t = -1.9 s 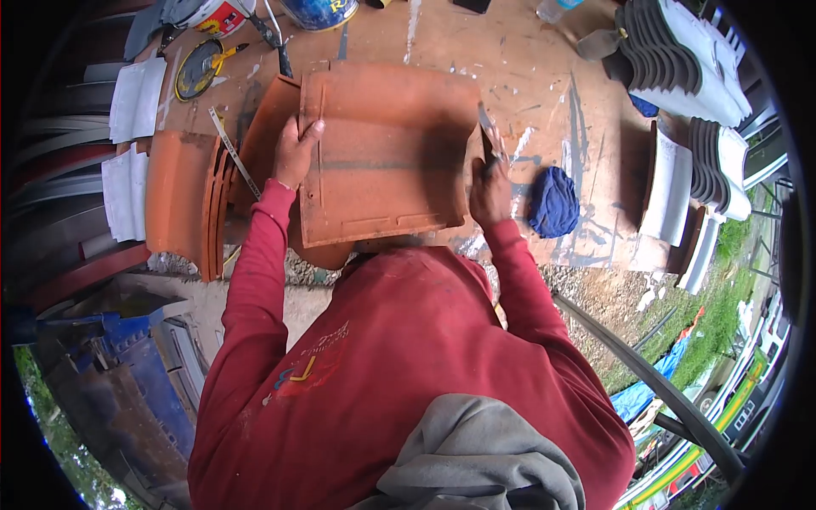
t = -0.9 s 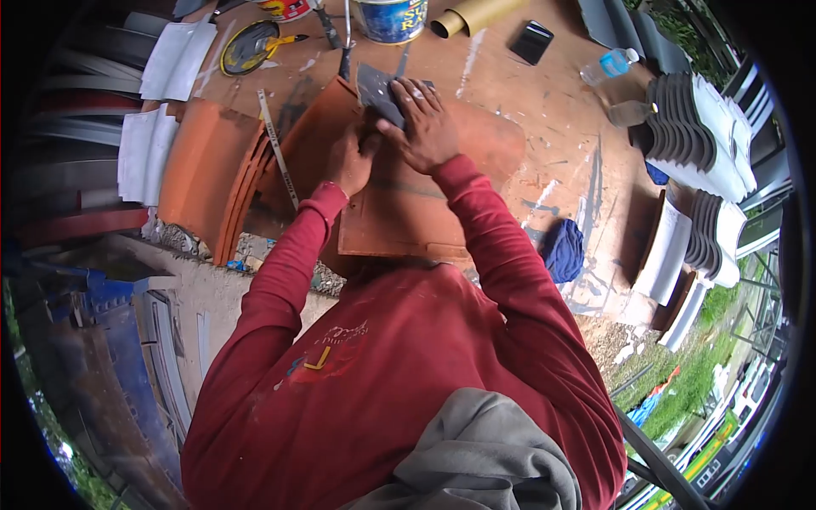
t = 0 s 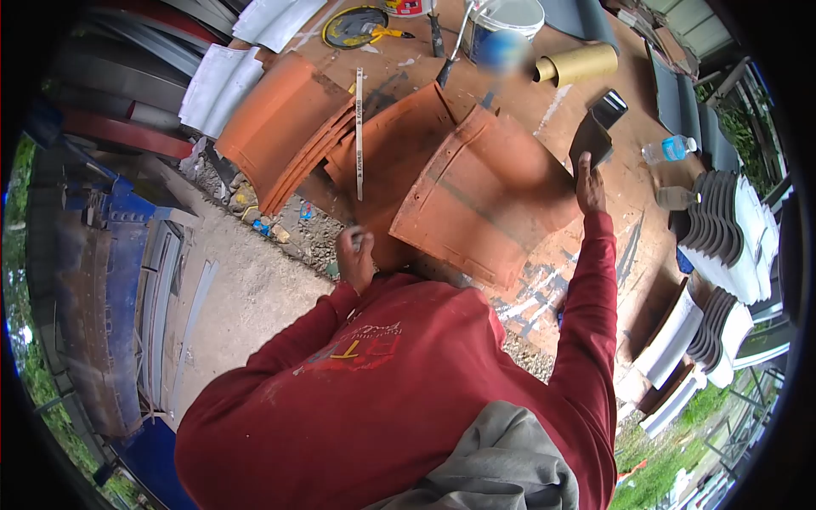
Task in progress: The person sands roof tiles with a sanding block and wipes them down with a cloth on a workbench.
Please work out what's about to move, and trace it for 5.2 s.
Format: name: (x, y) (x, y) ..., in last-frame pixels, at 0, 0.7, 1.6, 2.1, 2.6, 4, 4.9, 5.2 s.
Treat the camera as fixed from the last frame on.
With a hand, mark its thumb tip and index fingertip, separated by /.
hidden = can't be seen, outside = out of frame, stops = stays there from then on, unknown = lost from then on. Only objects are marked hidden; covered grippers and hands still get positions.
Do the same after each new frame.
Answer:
terracotta roof tile with dark stripe: (485, 198) (511, 212) (490, 224) (433, 199) (456, 206) (447, 144) stops
orange roof tile: (281, 125) (281, 125) (281, 125) (281, 125) (281, 125) (281, 125) (271, 126) (260, 127)
folded dark sandpaper: (590, 140) (606, 190) (588, 263) (530, 234) (521, 244) (536, 223) (335, 61) (298, 43)
thin white saw blade: (360, 134) (360, 134) (360, 134) (358, 106) (357, 128) (318, 73) (304, 115) (304, 115)
left hand: (367, 232)/(366, 232) (411, 272)/(418, 281) (429, 182)/(422, 174) (382, 148)/(375, 143) (371, 108)/(371, 117) (283, 90)/(294, 99) (233, 142)/(230, 140) (220, 149)/(225, 145)
right hand: (584, 153)/(579, 158) (612, 195)/(603, 197) (591, 273)/(562, 286) (515, 243)/(500, 256) (498, 256)/(509, 250) (512, 232)/(519, 225) (323, 75)/(352, 91) (278, 75)/(305, 88)

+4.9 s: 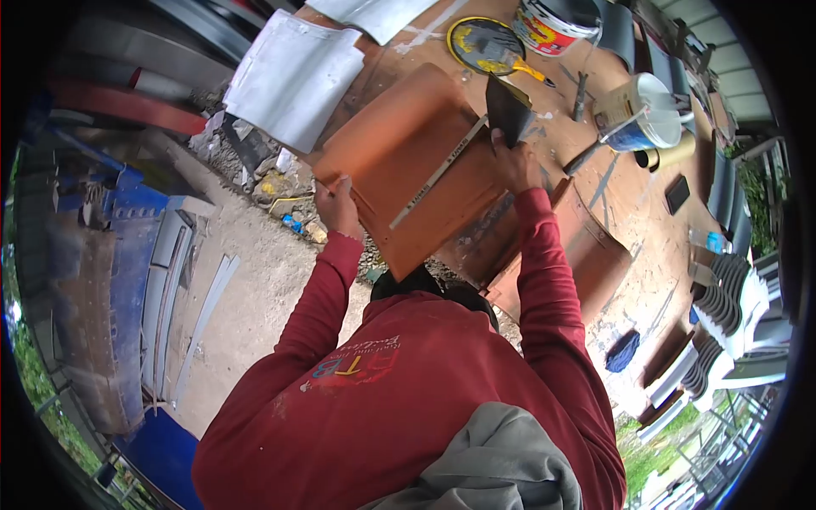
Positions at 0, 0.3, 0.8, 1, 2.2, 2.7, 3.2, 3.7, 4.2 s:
orange roof tile: (411, 166) (420, 178) (600, 321) (639, 355) (610, 297) (613, 302) (607, 299) (612, 302) (622, 307)
folded dark sandpaper: (507, 110) (520, 100) (657, 338) (634, 369) (622, 322) (604, 336) (623, 322) (610, 329) (622, 313)
left hand: (349, 174)/(339, 166) (334, 185)/(336, 176) (566, 289)/(562, 221) (675, 361)/(695, 322) (656, 263)/(640, 246) (658, 263)/(643, 244) (651, 261)/(634, 241) (656, 260)/(643, 240) (654, 266)/(644, 249)
right hand: (498, 127)/(514, 151) (492, 138)/(507, 159) (646, 344)/(639, 329) (635, 373)/(623, 358) (609, 339)/(627, 327) (596, 351)/(612, 338) (610, 338)/(628, 329) (603, 342)/(621, 330) (609, 328)/(631, 319)

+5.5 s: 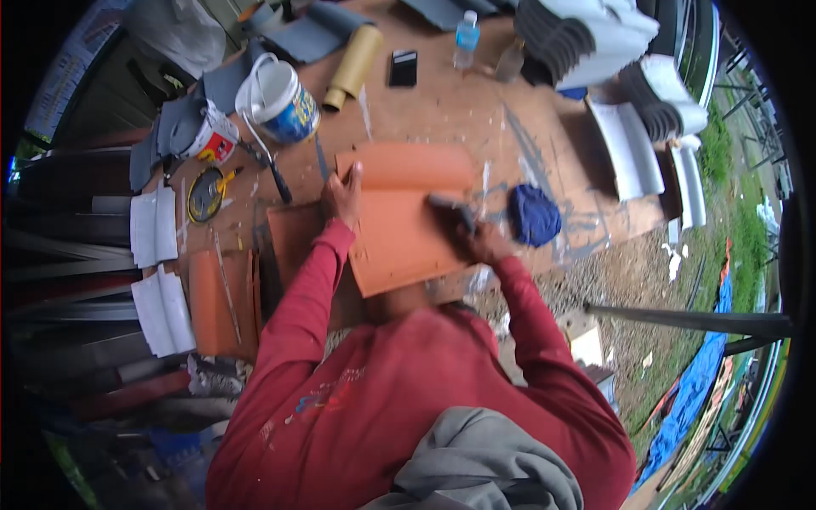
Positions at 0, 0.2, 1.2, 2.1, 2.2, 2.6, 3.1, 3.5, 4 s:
folded dark sandpaper: (451, 212) (404, 242) (460, 197) (459, 202) (447, 205) (455, 201) (476, 251) (433, 266) (547, 213)
left hand: (359, 164)/(346, 175) (360, 164)/(348, 173) (358, 163)/(351, 170) (358, 162)/(351, 170) (359, 162)/(353, 171) (358, 165)/(349, 174) (359, 162)/(347, 169) (364, 162)/(353, 169) (410, 173)/(399, 144)
right hand: (458, 228)/(467, 211) (420, 261)/(424, 238) (466, 217)/(472, 197) (469, 228)/(466, 200) (458, 227)/(462, 196) (461, 222)/(464, 197) (486, 266)/(488, 262) (442, 278)/(447, 268) (547, 224)/(546, 225)

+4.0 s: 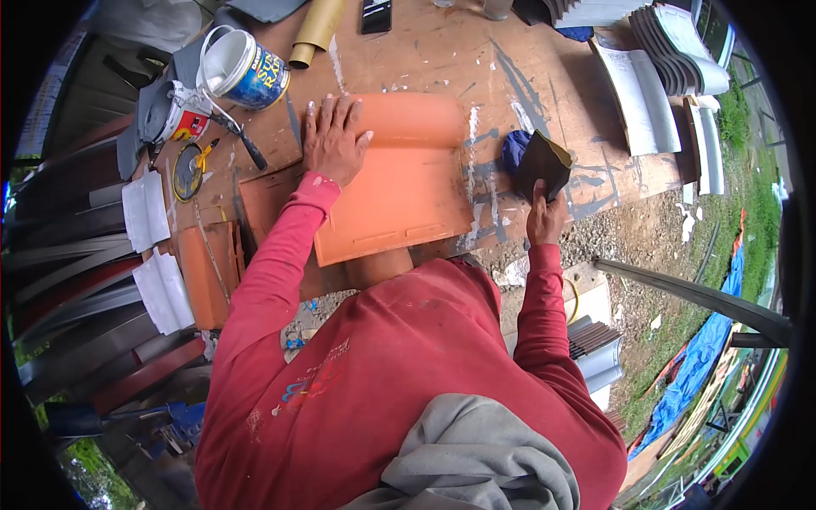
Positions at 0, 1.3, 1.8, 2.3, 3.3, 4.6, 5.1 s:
folded dark sandpaper: (543, 166) (571, 141) stops
blue cloth: (515, 152) (526, 142) (462, 125) (331, 179) (309, 189) (403, 171) (511, 201)
left hand: (372, 129)/(357, 98) (478, 174)/(482, 145) (468, 222)/(462, 193) (309, 230)/(308, 220) (266, 244)/(268, 235) (284, 215)/(290, 206) (291, 250)/(300, 241)
right hand: (541, 180)/(541, 180) (519, 170)/(523, 142) (449, 151)/(443, 128) (333, 198)/(320, 184) (326, 206)/(318, 196) (416, 190)/(408, 170) (487, 156)/(503, 134)

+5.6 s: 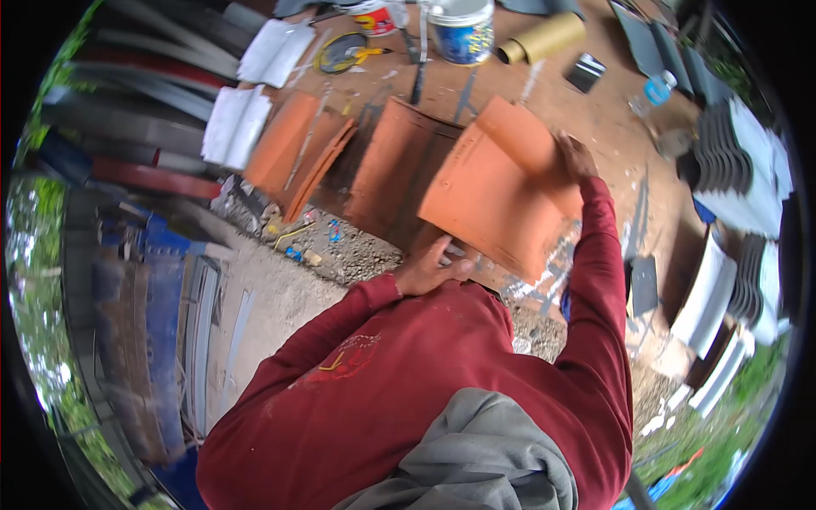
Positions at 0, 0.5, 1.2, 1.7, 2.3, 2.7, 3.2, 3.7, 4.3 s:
orange roof tile: (504, 189) (504, 200) (440, 182) (427, 181) (424, 178) (412, 181) (423, 200) (419, 188) (419, 188)
left hand: (468, 263)/(457, 238) (449, 252)/(452, 245) (394, 123)/(384, 120) (359, 132)/(357, 120) (165, 216)/(167, 193) (154, 231)/(160, 216) (178, 222)/(194, 208) (272, 128)/(275, 135) (255, 121)/(266, 125)
right hand: (559, 131)/(560, 134) (580, 153)/(586, 159) (460, 217)/(512, 215) (448, 215)/(499, 212) (442, 205)/(495, 202) (441, 204)/(492, 202) (458, 211)/(498, 206) (297, 184)/(314, 196) (302, 183)/(313, 190)

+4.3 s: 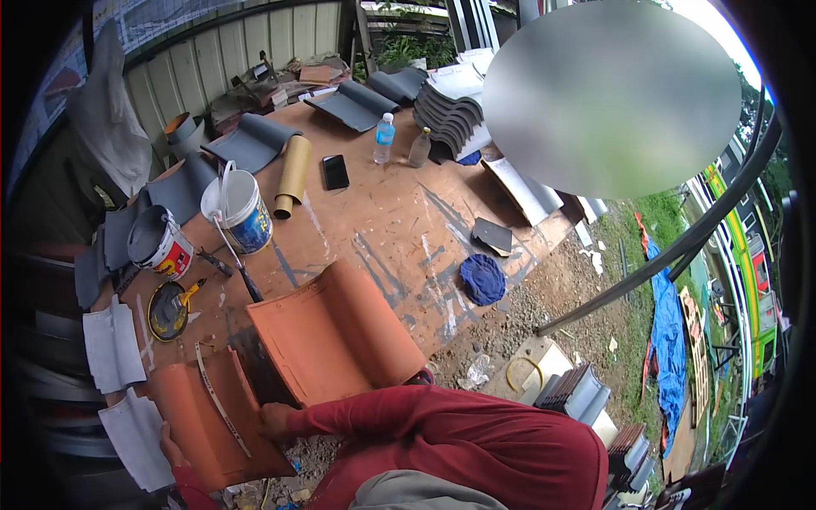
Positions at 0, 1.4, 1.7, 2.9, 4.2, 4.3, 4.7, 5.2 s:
orange roof tile with dirty edge: (219, 418) (416, 250) (411, 266) (438, 242) (430, 234) (442, 239) (423, 235) (435, 228)
blue cloth: (482, 279) (482, 279) (482, 279) (443, 174) (456, 235) (449, 203) (452, 231) (452, 226)
left hand: (164, 420)/(174, 417) (355, 152)/(342, 155) (332, 242)/(308, 247) (409, 163)/(410, 172) (407, 162)/(405, 170) (421, 160)/(418, 169) (401, 169)/(393, 178) (411, 164)/(408, 179)
right hand: (262, 432)/(273, 429) (448, 276)/(451, 289) (441, 294)/(443, 303) (448, 189)/(447, 173) (472, 230)/(465, 228) (458, 207)/(451, 205) (467, 235)/(459, 227) (468, 207)/(451, 214)

